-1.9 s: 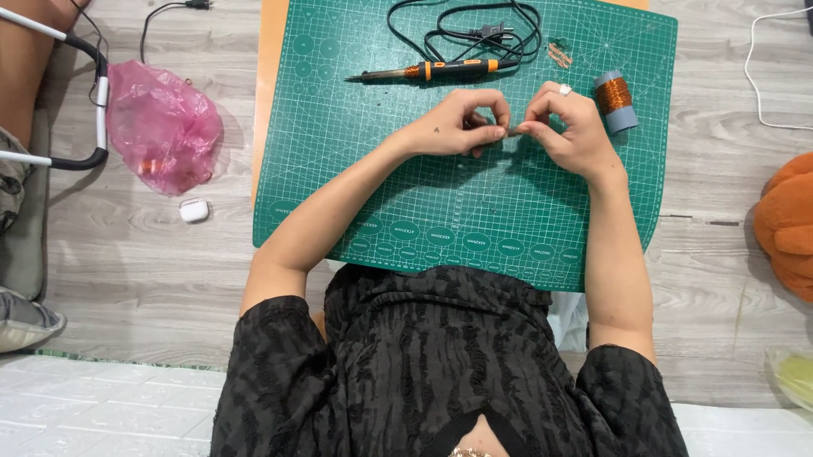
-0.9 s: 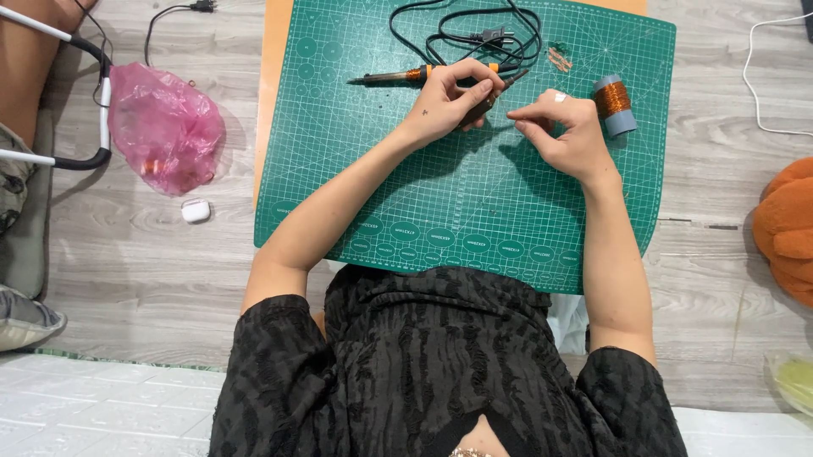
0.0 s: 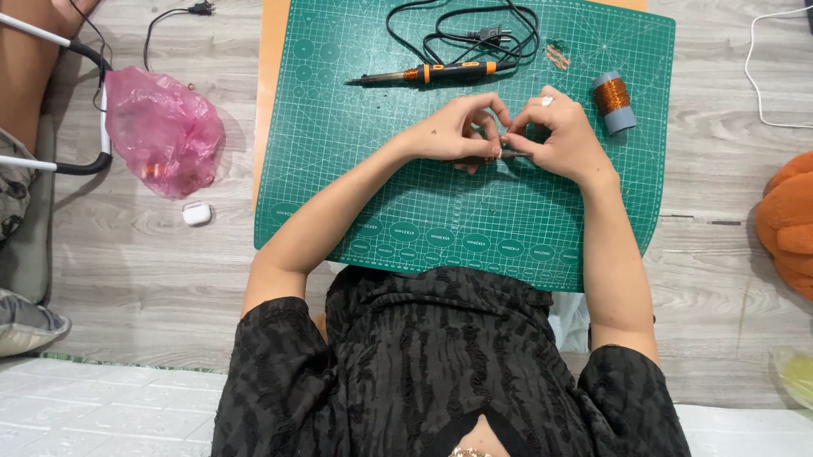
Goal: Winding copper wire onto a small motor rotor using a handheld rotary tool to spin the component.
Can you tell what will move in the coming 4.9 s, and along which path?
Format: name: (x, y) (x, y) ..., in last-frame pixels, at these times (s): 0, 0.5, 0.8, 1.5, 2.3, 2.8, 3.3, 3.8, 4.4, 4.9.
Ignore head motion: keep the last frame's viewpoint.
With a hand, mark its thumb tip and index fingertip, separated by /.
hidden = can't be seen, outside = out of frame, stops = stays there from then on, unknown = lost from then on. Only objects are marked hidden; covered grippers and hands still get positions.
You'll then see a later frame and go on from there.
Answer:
brown handheld tool with metal tip and copper windings: (483, 157) (485, 140) (492, 128) (491, 133) (478, 125) (479, 124) (482, 130) (480, 127) (484, 115) (481, 123)
left hand: (497, 152)/(505, 128) (498, 154)/(504, 137) (507, 139)/(512, 109) (503, 110)/(513, 114) (481, 100)/(490, 106) (481, 102)/(482, 106) (499, 110)/(489, 107) (493, 107)/(483, 105) (503, 110)/(490, 111) (490, 103)/(489, 105)
right hand: (508, 139)/(516, 136) (519, 131)/(523, 128) (526, 114)/(535, 114) (524, 116)/(524, 115) stops

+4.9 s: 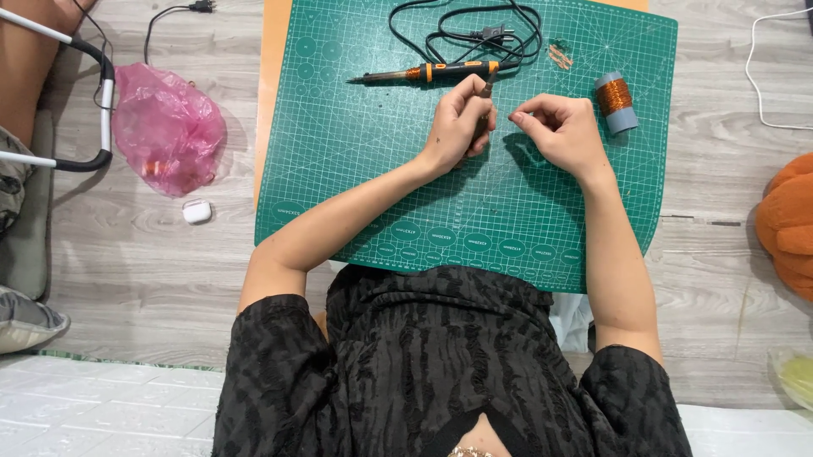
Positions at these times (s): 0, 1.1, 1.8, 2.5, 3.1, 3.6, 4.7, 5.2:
brown handheld tool with metal tip and copper windings: (479, 124) (493, 140) (492, 142) (493, 136) (486, 109) stops
left hand: (488, 104)/(487, 106) (504, 138)/(511, 138) (508, 164)/(520, 107) (504, 156)/(511, 135) (507, 125)/(505, 104) (507, 118)/(505, 98) (508, 124)/(507, 103) (508, 126)/(508, 103)
right hand: (517, 117)/(516, 119) (528, 106)/(526, 105) (528, 100)/(554, 105) (531, 98)/(559, 109) (523, 125)/(531, 121) (520, 115)/(543, 92) (519, 110)/(523, 108) (521, 118)/(526, 113)

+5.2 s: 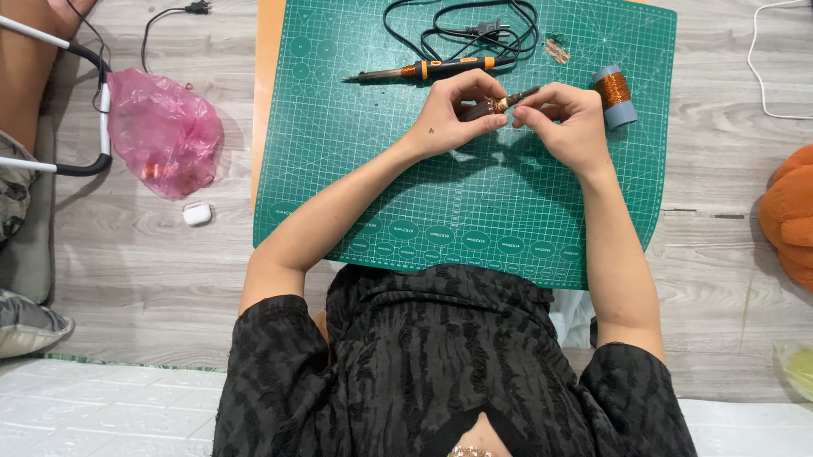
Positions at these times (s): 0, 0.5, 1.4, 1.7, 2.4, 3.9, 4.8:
brown handheld tool with metal tip and copper windings: (483, 109) (480, 106) (477, 107) (476, 108) (479, 112) (480, 140) (479, 149)
left hand: (505, 124)/(504, 101) (505, 118)/(498, 97) (495, 109)/(491, 103) (495, 110)/(495, 105) (492, 109)/(489, 112) (496, 130)/(500, 120) (495, 141)/(498, 140)
right hand: (517, 115)/(523, 110) (510, 118)/(508, 109) (501, 121)/(500, 115) (503, 122)/(499, 118) (503, 124)/(500, 118) (506, 118)/(505, 119) (510, 110)/(517, 115)

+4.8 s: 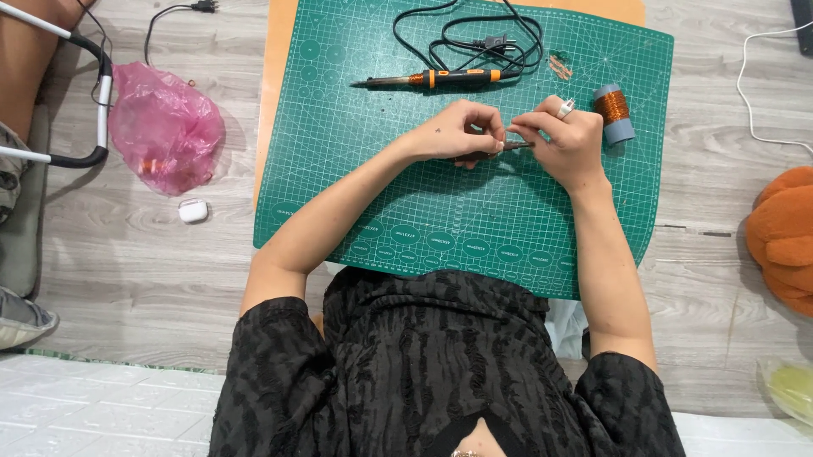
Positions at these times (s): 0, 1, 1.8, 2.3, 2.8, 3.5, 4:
brown handheld tool with metal tip and copper windings: (480, 154) (481, 117) (482, 133) (485, 151) (486, 140) (486, 141) (485, 149)
left hand: (496, 145)/(500, 145) (492, 101)/(487, 102) (499, 116)/(502, 114) (500, 140)/(507, 125) (505, 142)/(510, 120) (506, 144)/(517, 111) (511, 153)/(505, 151)
right hand: (512, 116)/(519, 121) (524, 128)/(508, 119) (524, 126)/(511, 121) (517, 121)/(523, 120) (515, 115)/(537, 123) (516, 114)/(543, 123) (519, 135)/(519, 125)

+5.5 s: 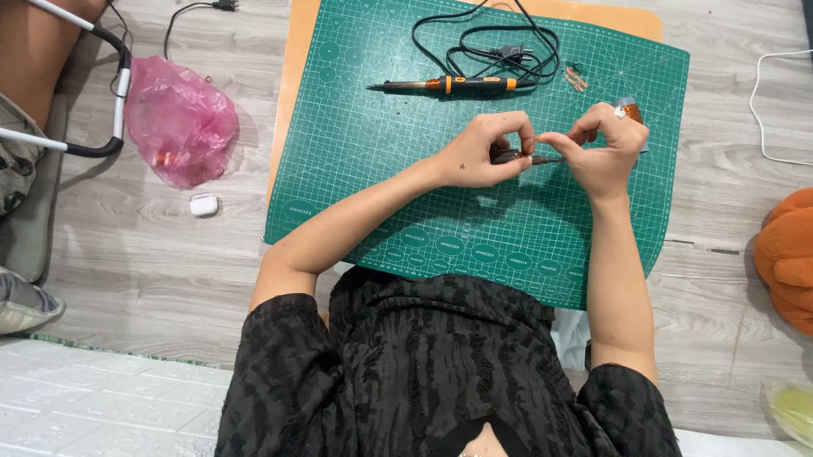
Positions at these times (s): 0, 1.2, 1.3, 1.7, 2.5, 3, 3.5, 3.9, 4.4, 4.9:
brown handheld tool with metal tip and copper windings: (506, 155) (496, 125) (493, 126) (491, 122) (499, 135) (503, 154) (505, 153) (504, 150) stops
left hand: (528, 156)/(527, 152) (519, 124)/(521, 121) (517, 123)/(519, 120) (515, 116)/(519, 114) (526, 139)/(533, 107) (525, 153)/(526, 153) (526, 164)/(529, 146) (523, 157)/(525, 146) (527, 151)/(535, 132) (521, 158)/(528, 149)
right hand: (537, 130)/(572, 142) (545, 131)/(547, 126) (542, 133)/(539, 127) (540, 141)/(528, 128) (540, 142)/(528, 130) (524, 142)/(528, 104) (530, 132)/(551, 82) (529, 126)/(537, 131) (545, 114)/(549, 123) (532, 120)/(537, 127)

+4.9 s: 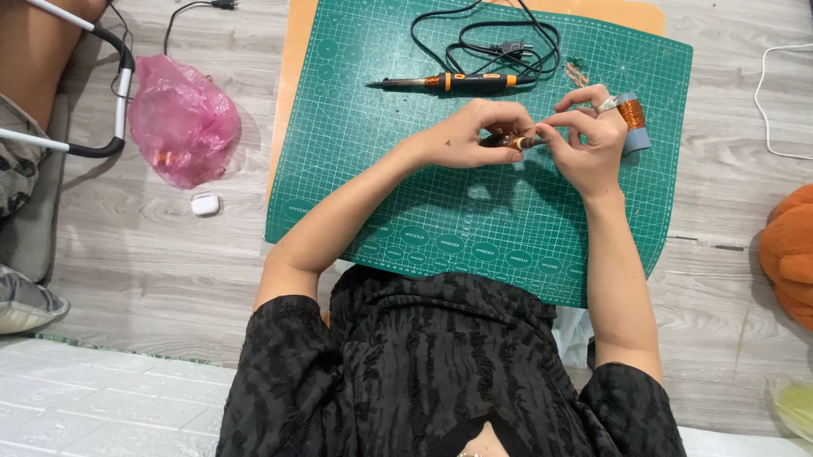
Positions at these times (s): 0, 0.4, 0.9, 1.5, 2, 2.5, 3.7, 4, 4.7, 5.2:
brown handheld tool with metal tip and copper windings: (503, 141) (501, 145) (502, 113) (495, 112) (494, 111) (486, 125) (482, 118) stops
left hand: (522, 155)/(529, 145) (518, 162)/(526, 150) (506, 120)/(524, 111) (516, 108)/(520, 112) (514, 108)/(520, 102) (502, 91)/(500, 102) (492, 87)/(496, 95) (491, 92)/(504, 96) (484, 88)/(495, 93) (485, 86)/(496, 92)
right hand: (533, 117)/(539, 123) (529, 120)/(536, 129) (537, 117)/(542, 119) (535, 121)/(538, 123) (536, 122)/(537, 126) (540, 121)/(548, 139) (555, 108)/(563, 134) (555, 108)/(557, 124) (501, 148)/(491, 138) (495, 163)/(495, 163)

